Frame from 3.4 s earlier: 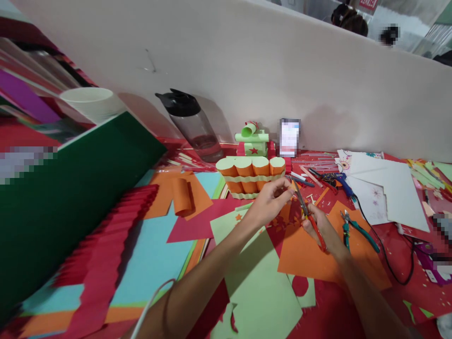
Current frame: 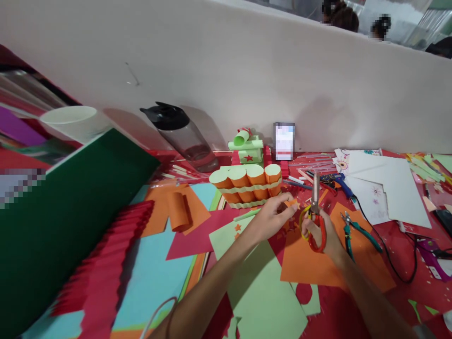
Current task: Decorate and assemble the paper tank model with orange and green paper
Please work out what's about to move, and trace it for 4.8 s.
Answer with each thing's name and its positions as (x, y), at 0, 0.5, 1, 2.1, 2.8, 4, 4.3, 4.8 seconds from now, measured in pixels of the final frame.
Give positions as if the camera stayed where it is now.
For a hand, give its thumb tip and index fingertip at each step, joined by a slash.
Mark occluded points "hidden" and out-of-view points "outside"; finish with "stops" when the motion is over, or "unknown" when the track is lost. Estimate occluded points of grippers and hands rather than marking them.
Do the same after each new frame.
red and yellow handled scissors: (315, 210) (321, 207) (323, 207) (320, 208) (305, 216) stops
small orange paper star: (292, 203) (301, 219) (302, 215) (300, 208) (290, 190) (293, 193) stops
left hand: (299, 204)/(292, 212) (303, 221)/(298, 227) (304, 216)/(299, 222) (302, 205)/(297, 212) (291, 190)/(286, 199) (298, 194)/(291, 204) stops
right hand: (300, 219)/(306, 219) (302, 215)/(309, 213) (303, 215)/(308, 213) (304, 216)/(311, 214) (299, 230)/(299, 224) (301, 226)/(297, 225) (301, 226)/(296, 224) (297, 228)/(298, 225)

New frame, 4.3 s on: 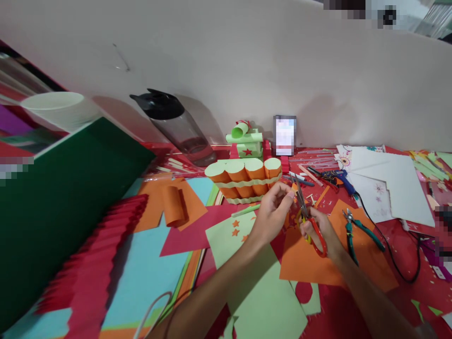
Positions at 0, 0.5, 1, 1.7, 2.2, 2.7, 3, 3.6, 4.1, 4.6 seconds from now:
right hand: (302, 223)/(296, 221) (298, 225)/(299, 222) (296, 227)/(299, 222) (295, 228)/(303, 224) stops

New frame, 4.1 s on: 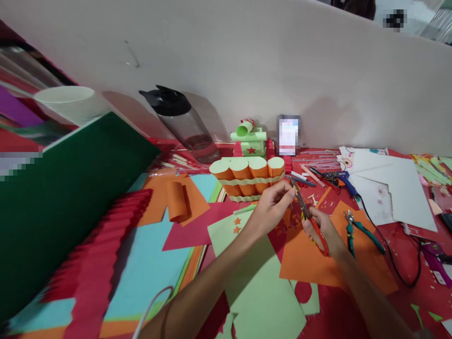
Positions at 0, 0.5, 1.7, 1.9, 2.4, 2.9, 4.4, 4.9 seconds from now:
red and yellow handled scissors: (307, 214) (306, 215) (307, 217) (307, 219) (307, 219) (308, 218) (337, 206) (337, 206)
small orange paper star: (295, 190) (294, 192) (291, 196) (290, 196) (290, 197) (291, 197) (271, 217) (279, 197)
left hand: (297, 189)/(290, 201) (296, 192)/(288, 203) (292, 197)/(284, 205) (291, 198)/(284, 205) (290, 200)/(283, 207) (291, 199)/(284, 206) (273, 217)/(265, 225) (281, 195)/(273, 206)
right hand: (296, 225)/(303, 224) (299, 224)/(304, 224) (303, 231)/(308, 227) (302, 231)/(307, 227) (299, 232)/(309, 228) (298, 231)/(311, 229) (292, 221)/(292, 216) (281, 198)/(282, 202)

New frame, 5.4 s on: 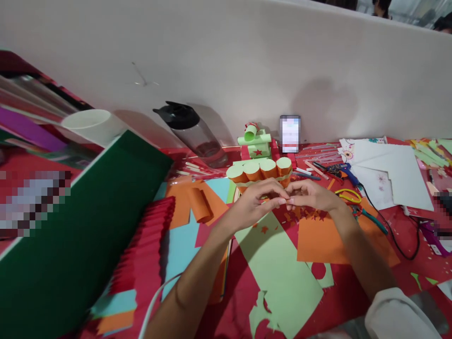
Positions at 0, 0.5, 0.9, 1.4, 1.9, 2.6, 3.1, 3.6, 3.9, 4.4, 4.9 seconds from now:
small orange paper star: (288, 200) (285, 193) (285, 192) (286, 192) (288, 204) (284, 187) (286, 190) (284, 191) (284, 191) (282, 192) (285, 194)
left hand: (287, 200)/(288, 201) (286, 191)/(282, 192) (285, 191)/(281, 195) (284, 195)/(282, 198) (288, 201)/(286, 204) (283, 188)/(283, 187) (285, 190)/(282, 196) (283, 191)/(280, 196) (283, 192)/(280, 197) (282, 194)/(276, 197) (285, 197)/(279, 200)
right hand: (284, 203)/(284, 203) (285, 194)/(286, 197) (285, 195)/(287, 198) (285, 192)/(284, 189) (289, 211)/(284, 194) (285, 196)/(288, 185) (285, 193)/(288, 187) (284, 194)/(287, 187) (284, 194)/(287, 187) (304, 178)/(305, 176) (344, 175)/(350, 178)

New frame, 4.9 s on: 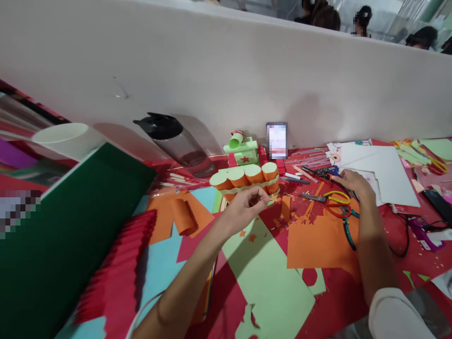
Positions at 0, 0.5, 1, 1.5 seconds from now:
small orange paper star: (271, 199) (272, 198) (270, 196) (264, 190)
blue hot glue gun: (331, 171) (332, 167) (347, 149) (330, 172)
left hand: (270, 201)/(265, 205) (271, 200)/(265, 205) (267, 198)/(262, 201) (261, 193)/(257, 196)
right hand: (333, 177)/(340, 180) (335, 172)/(339, 177) (346, 168)/(344, 163) (319, 181)/(322, 179)

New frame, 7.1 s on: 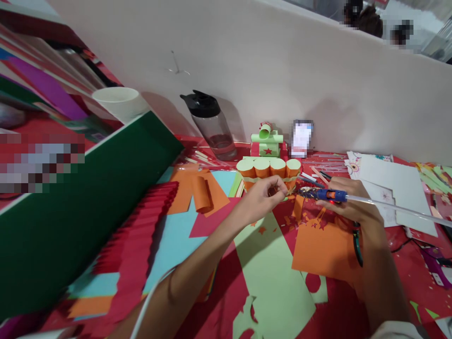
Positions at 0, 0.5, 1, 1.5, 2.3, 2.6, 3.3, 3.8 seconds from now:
small orange paper star: (291, 190) (290, 189) (281, 182) (254, 168) (243, 161) (238, 159) (237, 163) (244, 175)
blue hot glue gun: hidden (342, 190) (382, 173) (357, 181) (354, 186) stops
left hand: (287, 193)/(283, 196) (287, 191)/(282, 194) (279, 185)/(272, 189) (252, 171)/(245, 175) (239, 165)/(234, 168) (235, 165)/(230, 167) (233, 167)/(227, 168) (243, 175)/(235, 178)

